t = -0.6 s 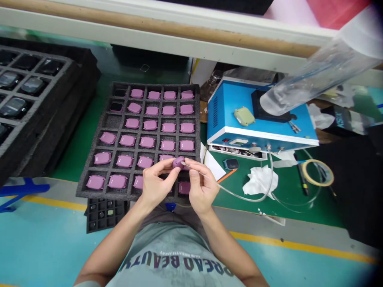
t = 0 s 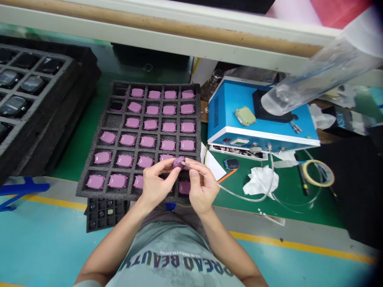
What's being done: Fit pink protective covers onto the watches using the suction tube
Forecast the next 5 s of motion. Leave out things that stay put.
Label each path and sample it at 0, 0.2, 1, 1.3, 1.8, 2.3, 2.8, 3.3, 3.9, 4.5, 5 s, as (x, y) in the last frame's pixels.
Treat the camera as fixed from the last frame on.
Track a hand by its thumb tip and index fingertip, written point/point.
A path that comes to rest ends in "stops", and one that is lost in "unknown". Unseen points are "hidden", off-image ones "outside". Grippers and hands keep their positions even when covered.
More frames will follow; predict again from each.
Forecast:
pink smartwatch body: (179, 162) (179, 162) (178, 161) (178, 160) (177, 160) (178, 160) (177, 160) (178, 162) (113, 121) stops
pink smartwatch body: (116, 106) (116, 106) (116, 106) (116, 106) (116, 106) (116, 106) (116, 106) (116, 106) (116, 106) (141, 123) (171, 161)
left hand: (179, 168)/(179, 159) (179, 168)/(179, 160) (178, 167)/(178, 159) (179, 167)/(178, 159) (178, 166)/(178, 159) (178, 167)/(178, 158) (179, 167)/(178, 159) (177, 169)/(178, 161) (108, 120)/(116, 115) (141, 128)/(143, 121) (176, 164)/(168, 155)

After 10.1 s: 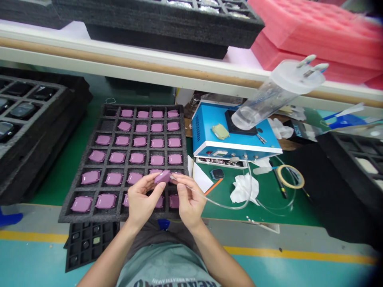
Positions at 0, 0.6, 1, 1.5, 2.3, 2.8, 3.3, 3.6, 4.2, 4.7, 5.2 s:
pink smartwatch body: (163, 177) (164, 177) (148, 166) (108, 127) stops
pink smartwatch body: (110, 112) (110, 112) (110, 112) (110, 112) (125, 121) (159, 170) (166, 177) stops
left hand: (166, 182)/(162, 174) (166, 183)/(162, 174) (144, 171)/(146, 163) (99, 124)/(102, 120) (123, 121)/(127, 118) (159, 174)/(153, 167) (171, 181)/(161, 172) stops
right hand: (180, 185)/(174, 182) (180, 185)/(174, 181) (178, 190)/(174, 187) (173, 190)/(169, 186) (177, 185)/(171, 184) (184, 185)/(179, 183) (184, 185)/(180, 181) (184, 185)/(180, 182) (183, 186)/(179, 182) stops

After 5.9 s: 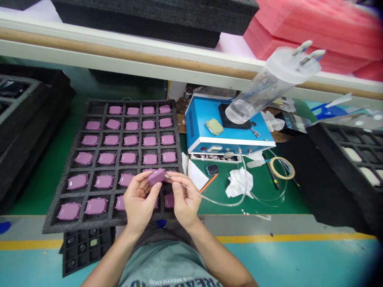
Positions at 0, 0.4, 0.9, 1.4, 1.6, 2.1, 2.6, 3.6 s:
pink smartwatch body: (157, 176) (157, 176) (157, 177) (157, 177) (157, 177) (157, 177) (147, 165) (87, 112)
clear suction tube: (223, 204) (222, 204) (222, 205) (222, 204) (222, 204) (222, 204) (222, 215) (217, 190)
left hand: (161, 182)/(152, 172) (162, 182)/(152, 172) (161, 182)/(152, 173) (161, 182)/(152, 173) (161, 182)/(152, 173) (161, 183)/(152, 173) (146, 168)/(145, 157) (69, 158)/(69, 161)
right hand: (175, 184)/(169, 180) (175, 183)/(169, 180) (175, 183)/(169, 180) (175, 183)/(169, 180) (175, 184)/(169, 180) (175, 183)/(169, 180) (175, 190)/(171, 185) (171, 179)/(176, 162)

